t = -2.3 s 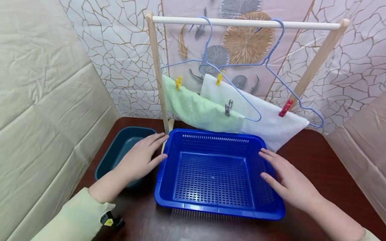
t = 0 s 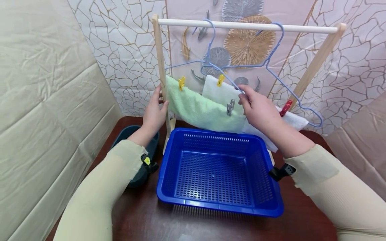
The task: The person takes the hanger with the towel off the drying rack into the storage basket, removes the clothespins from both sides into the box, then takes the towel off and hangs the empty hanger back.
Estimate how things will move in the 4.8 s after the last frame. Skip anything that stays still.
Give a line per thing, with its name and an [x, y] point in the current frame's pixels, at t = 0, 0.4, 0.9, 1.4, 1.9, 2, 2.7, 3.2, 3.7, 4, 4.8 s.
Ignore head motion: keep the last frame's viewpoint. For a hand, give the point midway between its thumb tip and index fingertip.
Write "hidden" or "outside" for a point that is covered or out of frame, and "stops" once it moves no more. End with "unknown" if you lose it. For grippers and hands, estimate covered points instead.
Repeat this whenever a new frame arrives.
blue wire hanger: [207, 62] [210, 63] [216, 49] [225, 56] [234, 72] [236, 76] [242, 87] [237, 95] [231, 105] [230, 108] [230, 110]
light green towel: [204, 112] [206, 112] [208, 107] [211, 114] [220, 128] [221, 131] [227, 140] [225, 149] [224, 158] stops
yellow clothespin: [182, 83] [183, 84] [183, 73] [186, 77] [193, 92] [194, 95] [197, 104] [192, 115] [188, 124] [186, 126] [186, 132]
gray clothespin: [230, 107] [233, 106] [236, 101] [243, 109] [255, 126] [257, 129] [264, 138] [263, 144] [261, 148] stops
left hand: [170, 92] [170, 93] [170, 93] [170, 93] [169, 93] [170, 94] [173, 107] [189, 117] [194, 122] [193, 125] [192, 134]
right hand: [241, 91] [244, 91] [249, 85] [258, 95] [272, 113] [274, 117] [283, 127] [282, 133] [279, 138] stops

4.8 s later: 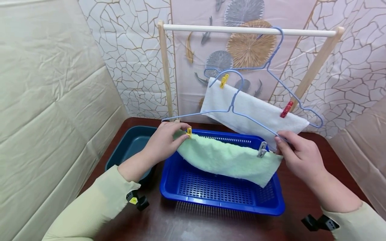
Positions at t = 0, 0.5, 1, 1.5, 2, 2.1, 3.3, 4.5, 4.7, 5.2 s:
yellow clothespin: [189, 132] [185, 135] [183, 133] [172, 127] [160, 130] [158, 129] [146, 132] [151, 138] [151, 138] [147, 141]
left hand: [194, 133] [191, 134] [185, 128] [176, 122] [168, 126] [166, 126] [153, 134] [157, 141] stops

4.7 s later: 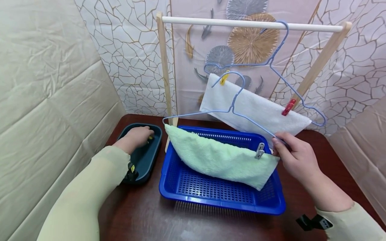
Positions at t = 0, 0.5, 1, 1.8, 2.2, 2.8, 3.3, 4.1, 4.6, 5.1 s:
blue wire hanger: [231, 110] [231, 111] [230, 111] [231, 112] [231, 112] [226, 113] [224, 113] [222, 114] [222, 113] [224, 112]
light green towel: [220, 159] [219, 158] [218, 159] [219, 161] [220, 161] [220, 163] [219, 167] [216, 173] [216, 174] [219, 176]
left hand: [155, 138] [154, 136] [159, 134] [174, 147] [187, 149] [213, 148] [235, 148] [256, 152] [259, 151] [261, 151]
right hand: [276, 141] [276, 140] [276, 141] [276, 142] [276, 143] [275, 142] [272, 143] stops

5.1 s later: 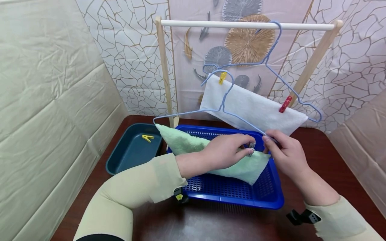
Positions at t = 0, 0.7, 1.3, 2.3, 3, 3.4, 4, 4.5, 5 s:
light green towel: [217, 172] [223, 173] [223, 172] [224, 171] [218, 167] [217, 161] stops
gray clothespin: [251, 146] [249, 151] [248, 150] [244, 149] [228, 146] [215, 143] [193, 138] [169, 133] [156, 132]
left hand: [258, 148] [255, 148] [253, 146] [248, 145] [233, 146] [221, 142] [199, 138] [176, 133] [162, 129]

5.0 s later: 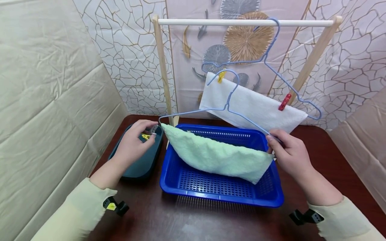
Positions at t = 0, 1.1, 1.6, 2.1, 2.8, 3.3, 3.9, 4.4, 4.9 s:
gray clothespin: [154, 131] hidden hidden hidden [146, 143] [143, 143] [139, 145] stops
left hand: [161, 129] [153, 135] [153, 141] [151, 146] [151, 145] [148, 143] [147, 130] [157, 125] [166, 128]

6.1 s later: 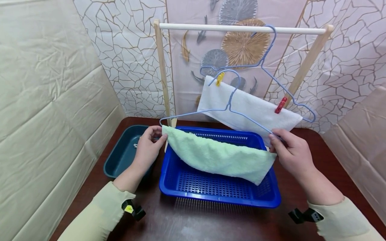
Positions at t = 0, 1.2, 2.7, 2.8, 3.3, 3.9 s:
left hand: [169, 131] [173, 133] [181, 142] [182, 143] [184, 146] [186, 148]

